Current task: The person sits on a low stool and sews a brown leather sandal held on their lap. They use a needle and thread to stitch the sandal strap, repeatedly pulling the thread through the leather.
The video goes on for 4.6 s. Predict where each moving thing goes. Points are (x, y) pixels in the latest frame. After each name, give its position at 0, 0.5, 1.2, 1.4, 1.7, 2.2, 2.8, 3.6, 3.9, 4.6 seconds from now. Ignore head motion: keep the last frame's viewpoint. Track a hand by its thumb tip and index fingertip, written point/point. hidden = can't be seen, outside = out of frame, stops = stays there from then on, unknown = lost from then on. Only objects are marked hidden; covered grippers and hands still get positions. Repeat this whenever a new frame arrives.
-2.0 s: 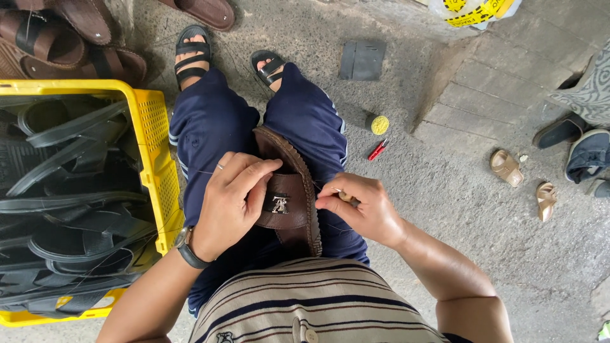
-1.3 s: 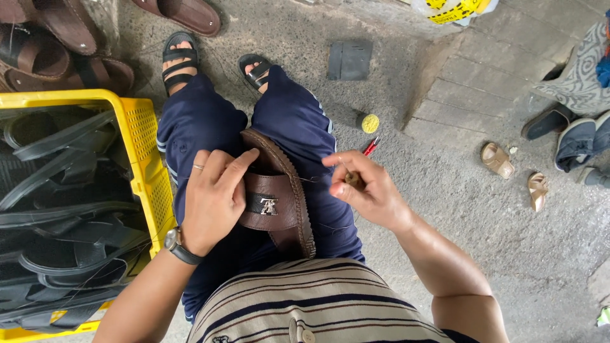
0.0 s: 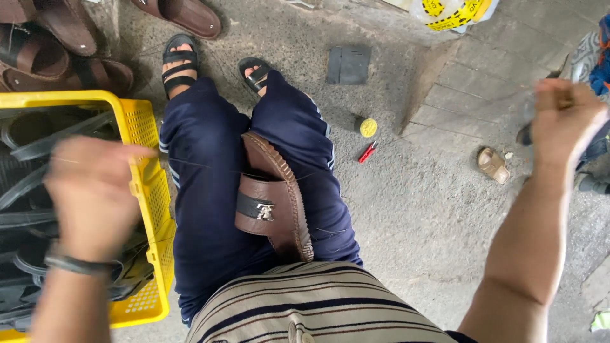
wooden-handled stitching awl: (564, 99) (316, 183) (326, 167) (327, 165) (321, 167) (296, 180) (384, 164) (537, 136) (301, 189) (324, 157)
thin sewing thread: (310, 175) (283, 172) hidden hidden hidden (265, 178) (314, 172) (313, 174) hidden hidden
left hand: (129, 166)/(156, 156) (236, 172)/(239, 203) (268, 215)/(265, 161) (274, 214)/(274, 162) (275, 215)/(275, 161) (247, 189)/(253, 189) (266, 170)/(276, 165) (117, 158)/(121, 126) (237, 176)/(224, 184) (256, 189)/(250, 149)
right hand: (537, 89)/(532, 92) (308, 169)/(295, 156) (321, 178)/(298, 169) (320, 178)/(298, 168) (323, 181)/(298, 170) (300, 192)/(298, 175) (362, 191)/(324, 174) (608, 114)/(587, 122) (306, 175)/(291, 162) (322, 169)/(300, 162)

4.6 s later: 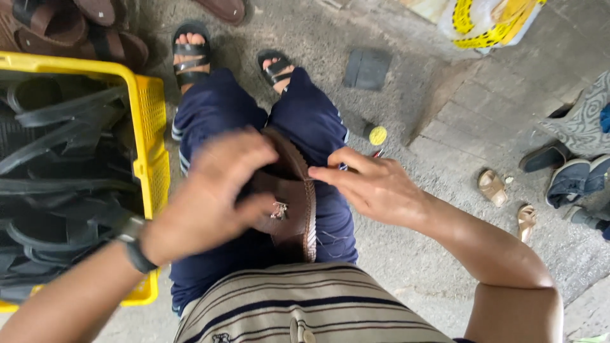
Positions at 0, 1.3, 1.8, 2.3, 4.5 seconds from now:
brown leather sandal with metal logo: (289, 197) (288, 186) (299, 189) (302, 197) (284, 203)
wooden-handled stitching awl: (340, 168) (323, 147) (344, 148) (370, 150) (604, 196)
left hand: (269, 192)/(269, 152) (289, 185)/(286, 170) (294, 183)/(304, 175) (309, 223)/(305, 178) (83, 152)/(62, 144)
right hand: (336, 178)/(316, 170) (330, 155)/(327, 140) unknown

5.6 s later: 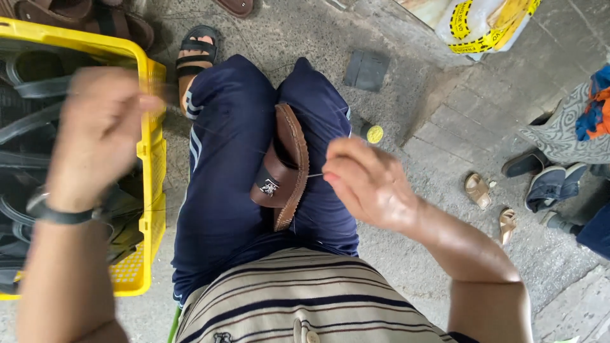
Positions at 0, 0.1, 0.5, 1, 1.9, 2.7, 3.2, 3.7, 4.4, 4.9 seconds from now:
brown leather sandal with metal logo: (285, 170) (285, 170) (293, 168) (298, 166) (297, 162) (299, 163) (288, 164) (288, 164) (288, 164) (296, 165)
wooden-handled stitching awl: (322, 175) (321, 174) (319, 169) (316, 164) (328, 169) (336, 176) (352, 171) (353, 180) (324, 162) (320, 162)
thin sewing thread: (253, 148) (249, 146) (241, 143) (228, 138) (295, 157) (320, 170) (312, 163) hidden hidden hidden
left hand: (152, 131)/(150, 116) (133, 132)/(94, 118) (293, 175)/(295, 148) (300, 171)/(295, 165) (288, 161)/(281, 143) (299, 174)/(308, 135) (279, 170)/(270, 140) (261, 155)/(247, 154) (198, 121)/(194, 120) (298, 177)/(297, 141)
right hand: (325, 171)/(326, 162) (328, 167)/(315, 164) (336, 166)/(312, 159) (318, 175)/(315, 160) (319, 171)/(325, 160) (336, 190)/(326, 167) (345, 168)/(335, 169) (335, 167)/(329, 145) (336, 168)/(326, 155) (339, 159)/(316, 153)

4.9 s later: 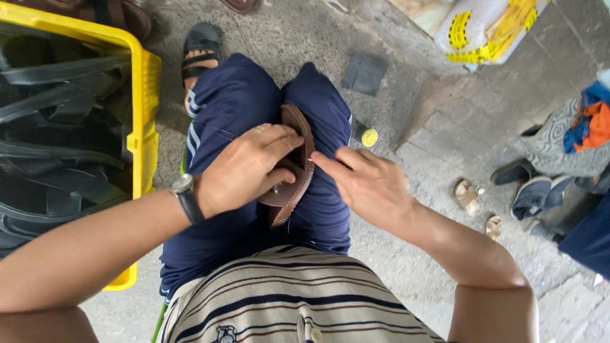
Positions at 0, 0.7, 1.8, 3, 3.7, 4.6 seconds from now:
wooden-handled stitching awl: (319, 168) (314, 167) hidden hidden (312, 157) hidden
thin sewing thread: hidden (292, 159) (335, 165) (259, 149) (298, 153) (327, 161)
left hand: (295, 181)/(297, 145) (289, 169)/(283, 147) (171, 100)/(193, 104) (117, 90)/(89, 66) (300, 166)/(285, 158) (295, 173)/(306, 142)
right hand: (337, 165)/(315, 158) (312, 172)/(313, 156) (530, 142)/(539, 138) (332, 159)/(319, 155) (316, 162)/(315, 157) (341, 174)/(328, 162)

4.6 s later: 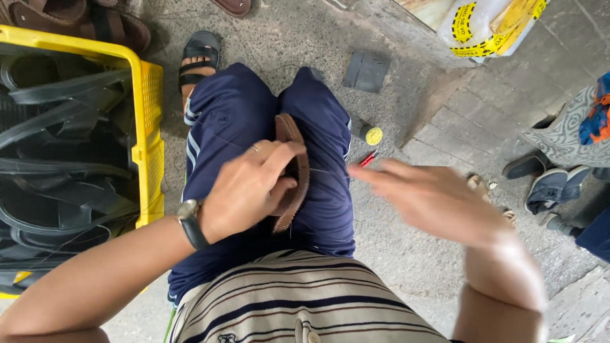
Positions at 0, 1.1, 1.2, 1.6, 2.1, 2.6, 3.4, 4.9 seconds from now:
brown leather sandal with metal logo: (294, 175) (279, 176) (279, 176) (279, 176) (279, 176) (290, 180) (289, 185) (286, 176)
wooden-handled stitching awl: hidden (577, 69) (515, 91) (316, 163) (306, 160) (296, 157) hidden (311, 180)
thin sewing thread: (321, 171) hidden hidden (250, 126) (251, 149) hidden hidden (296, 183)
left hand: (291, 183)/(301, 152) (253, 162)/(249, 142) (256, 155)/(240, 160) (240, 83)/(256, 83) (167, 129)/(122, 111) (298, 176)/(288, 150) (290, 165)/(290, 144) (290, 182)/(283, 134)
right hand: (334, 186)/(321, 174) (579, 81)/(563, 47) (391, 139)/(379, 114) (321, 145)/(295, 142) (328, 163)/(304, 157) (316, 163)/(312, 163) (366, 169)/(328, 147) (308, 185)/(299, 178)

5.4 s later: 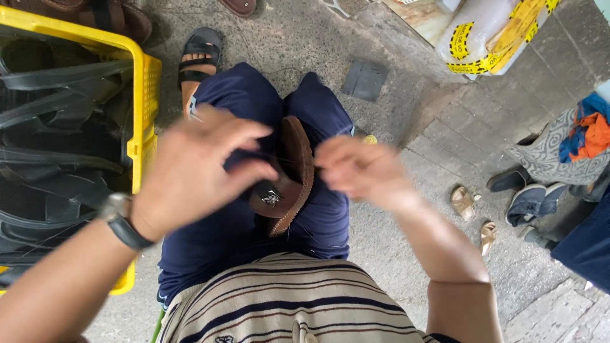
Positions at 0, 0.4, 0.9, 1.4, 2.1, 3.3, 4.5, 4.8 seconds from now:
brown leather sandal with metal logo: (288, 178) (288, 178) (288, 178) (288, 178) (292, 181) (303, 175) (288, 183) (288, 183)
wooden-handled stitching awl: (428, 152) (521, 123) (322, 169) (320, 165) (317, 161) hidden hidden (523, 110)
thin sewing thread: (288, 161) (280, 152) (269, 139) (259, 146) hidden hidden (286, 156) (329, 157)
left hand: (274, 170)/(263, 139) (198, 119)/(208, 79) (267, 107)/(284, 109) (152, 107)/(131, 92) (312, 183)/(294, 173) (311, 180)/(319, 160) (268, 159)/(250, 147) (171, 111)/(169, 79)
right hand: (348, 168)/(357, 162) (555, 109)/(532, 114) (331, 153)/(298, 152) (335, 163)/(314, 158) (322, 170)/(322, 162) (387, 176)/(343, 159) (438, 159)/(422, 155) (537, 105)/(551, 93)

